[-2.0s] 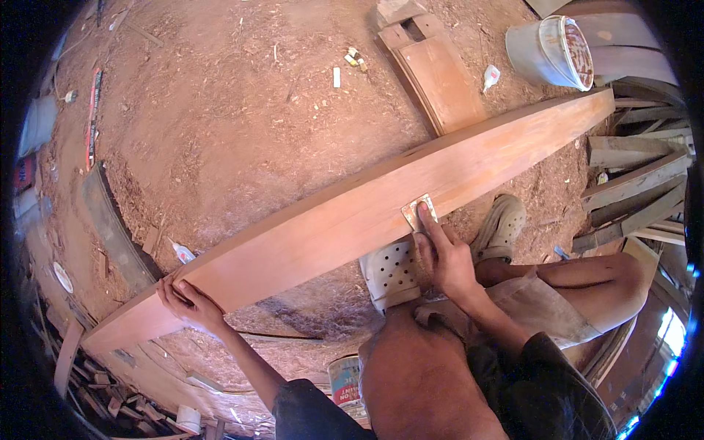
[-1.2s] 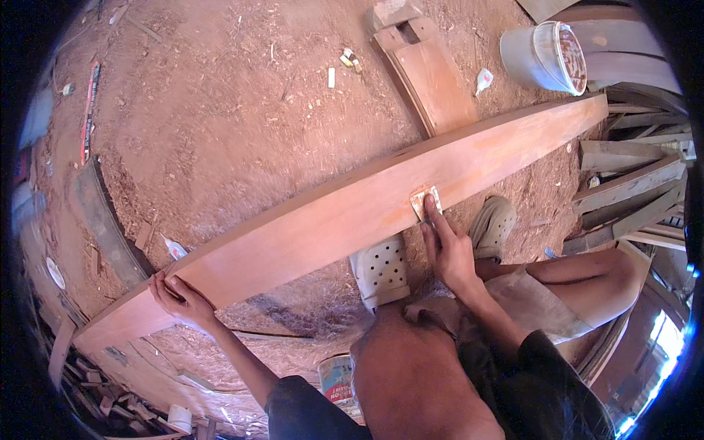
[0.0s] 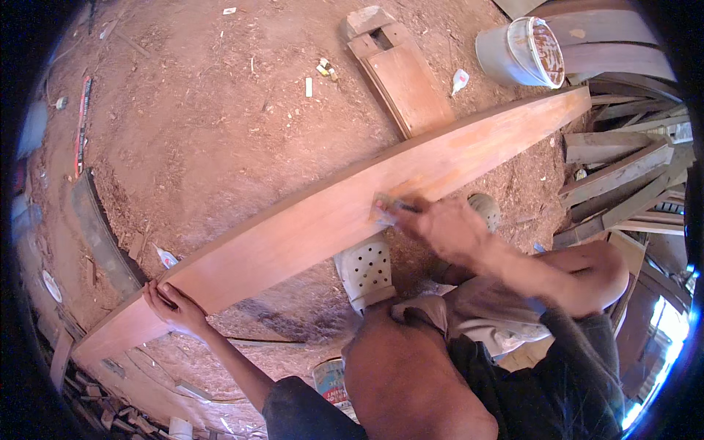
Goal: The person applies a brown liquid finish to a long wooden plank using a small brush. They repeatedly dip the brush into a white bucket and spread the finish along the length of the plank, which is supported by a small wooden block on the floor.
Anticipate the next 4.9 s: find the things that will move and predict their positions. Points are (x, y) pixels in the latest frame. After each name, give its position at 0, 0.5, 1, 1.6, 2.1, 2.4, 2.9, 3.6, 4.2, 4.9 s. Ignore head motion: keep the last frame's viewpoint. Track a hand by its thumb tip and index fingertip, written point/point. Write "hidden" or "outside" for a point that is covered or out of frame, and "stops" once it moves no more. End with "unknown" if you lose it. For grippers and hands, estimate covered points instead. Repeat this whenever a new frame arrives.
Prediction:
putty knife with wooden handle: (401, 210) (490, 155) (398, 217) (440, 234) (447, 213) (434, 208) (429, 212) (527, 67) (536, 70) (504, 63)
long wooden plank: (334, 218) (323, 214) (336, 211) (336, 211) (334, 216) (333, 213) (329, 212) (339, 179) (360, 180) (347, 194)
left hand: (162, 284)/(152, 280) (161, 287)/(151, 284) (160, 291)/(148, 289) (158, 292)/(148, 289) (160, 293)/(149, 291) (160, 291)/(149, 289) (160, 291)/(150, 289) (155, 292)/(133, 305) (193, 251)/(182, 253) (193, 257)/(183, 259)
right hand: (419, 227)/(388, 202) (490, 167)/(494, 144) (397, 214)/(391, 231) (439, 235)/(433, 241) (447, 211)/(448, 208) (431, 208)/(431, 192) (436, 216)/(434, 206) (533, 84)/(527, 67) (547, 80)/(539, 78) (516, 66)/(513, 68)

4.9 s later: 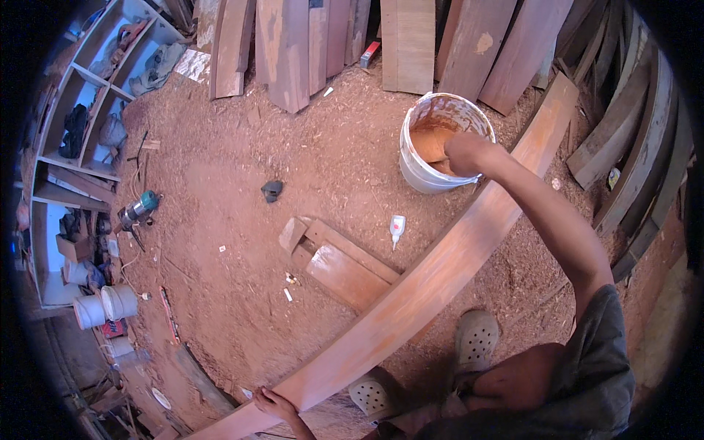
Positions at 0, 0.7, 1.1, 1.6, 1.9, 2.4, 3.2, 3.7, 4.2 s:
putty knife with wooden handle: (445, 165) (462, 149) (469, 141) (487, 163) (490, 157) (487, 237) (400, 350) (404, 348) (396, 356)
long wooden plank: (380, 330) (383, 321) (395, 308) (383, 317) (358, 340) (351, 353) (345, 359) stops
left hand: (263, 390)/(260, 390) (265, 389)/(262, 388) (268, 383)/(259, 383) (268, 383)/(266, 382) (271, 378)/(268, 377) (273, 383)/(269, 381) stops
right hand: (458, 160)/(460, 159) (450, 158)/(451, 157) (475, 139)/(480, 141) (505, 162)/(495, 176) (510, 159)/(499, 167) (517, 269)/(483, 217) (414, 370)/(399, 351) (417, 364)/(404, 350) (418, 374)/(400, 358)

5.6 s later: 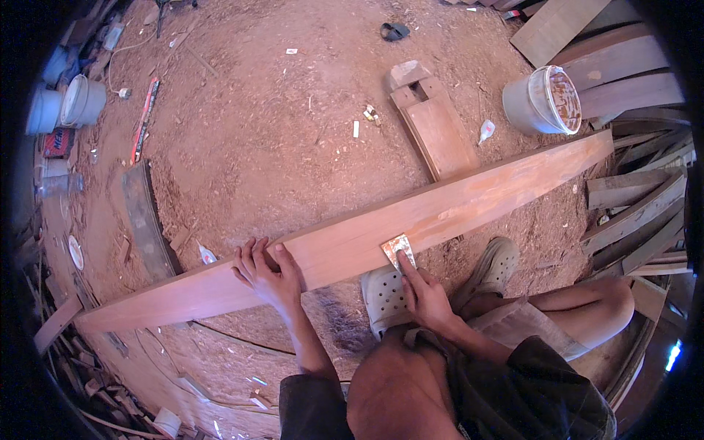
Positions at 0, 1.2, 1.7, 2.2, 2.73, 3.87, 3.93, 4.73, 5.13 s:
putty knife with wooden handle: (404, 264) (375, 271) (366, 262) (454, 227) (368, 273) (367, 260) (367, 261) (383, 255) (395, 252)
long wooden plank: (374, 239) (372, 236) (369, 236) (364, 239) (358, 244) (359, 240) (358, 240) (365, 239) (368, 238)
right hand: (405, 285)/(402, 254) (380, 301)/(367, 268) (387, 279)/(351, 255) (462, 246)/(444, 221) (374, 293)/(368, 260) (366, 284)/(367, 244) (368, 287)/(368, 248) (382, 274)/(384, 239) (395, 274)/(393, 237)

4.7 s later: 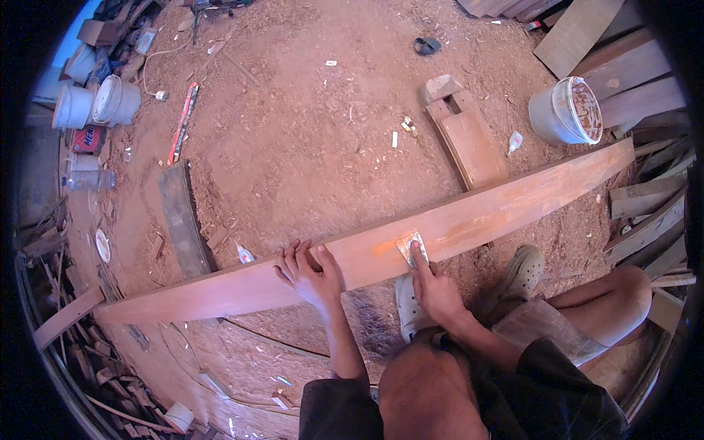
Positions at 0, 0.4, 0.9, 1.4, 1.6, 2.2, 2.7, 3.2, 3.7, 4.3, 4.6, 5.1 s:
putty knife with wooden handle: (417, 258) (428, 256) (383, 251) (476, 223) (438, 255) (373, 288) (380, 298) (383, 293) (385, 289) (371, 252) (388, 253) (423, 213)
long wooden plank: (400, 243) (403, 242) (401, 240) (400, 243) (392, 247) (395, 246) (392, 247) (392, 248) (396, 245) (386, 242) (385, 243) (369, 253)
left hand: (320, 247)/(308, 244) (318, 247)/(307, 243) (316, 247)/(305, 244) (315, 249)/(306, 247) (316, 248)/(307, 246) (298, 262)/(297, 246) (296, 270)/(299, 249) (296, 269)/(299, 249) (297, 265)/(300, 247) (295, 271)/(302, 249) (295, 272)/(303, 248) (229, 274)/(224, 267)
right hand: (415, 277)/(418, 243) (427, 277)/(427, 242) (397, 268)/(371, 250) (480, 243)/(465, 219) (443, 267)/(442, 244) (365, 275)/(363, 296) (371, 278)/(369, 305) (376, 274)/(373, 301) (381, 272)/(376, 298) (380, 264)/(360, 249) (399, 268)/(382, 255) (421, 222)/(416, 215)

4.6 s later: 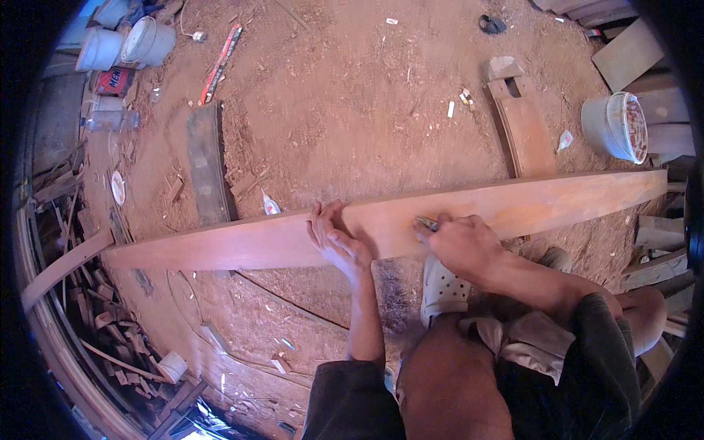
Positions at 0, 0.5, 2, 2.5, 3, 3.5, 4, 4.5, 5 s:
putty knife with wooden handle: (431, 225) (479, 189) (393, 188) (382, 190) (395, 185) (403, 173) (382, 232) (443, 226) (628, 199)
long wooden plank: (431, 214) (410, 222) (403, 215) (401, 214) (404, 214) (404, 212) (408, 215) (416, 216) (443, 211)
left hand: (331, 230)/(340, 205) (253, 223)/(248, 215) (208, 211)/(198, 220) (208, 210)/(199, 218) (208, 210)/(199, 217) (208, 209)/(199, 217) (207, 213)/(199, 220) (208, 215)/(201, 222) (202, 219)/(191, 225)
right hand: (441, 244)/(424, 227) (475, 198)/(470, 191) (398, 222)/(385, 195) (384, 211)/(372, 192) (397, 216)/(389, 185) (402, 198)/(387, 171) (410, 242)/(367, 228) (467, 242)/(433, 220) (624, 220)/(625, 187)

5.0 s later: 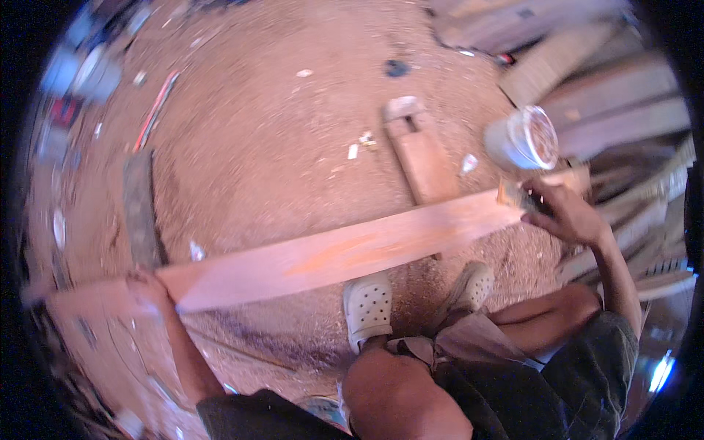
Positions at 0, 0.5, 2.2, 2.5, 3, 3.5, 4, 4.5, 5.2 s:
putty knife with wooden handle: (526, 200) (488, 237) (555, 208) (560, 206) (561, 203) (563, 203) (552, 204) (552, 212) (489, 242)
long wooden plank: (357, 250) (387, 236) (415, 219) (418, 218) (419, 217) (422, 220) (419, 223) (417, 229) (405, 226)
left hand: (136, 268)/(126, 274) (190, 239)/(172, 225) (334, 283)/(325, 223) (335, 283)/(328, 221) (332, 283)/(323, 223) (338, 280)/(329, 222) (349, 283)/(334, 222) (369, 274)/(349, 220) (357, 277)/(343, 220)
right hand: (524, 220)/(521, 192) (495, 236)/(484, 239) (555, 214)/(557, 204) (559, 209)/(561, 200) (561, 204)/(561, 195) (564, 206)/(563, 200) (553, 204)/(548, 203) (551, 213)/(546, 217) (496, 242)/(491, 252)

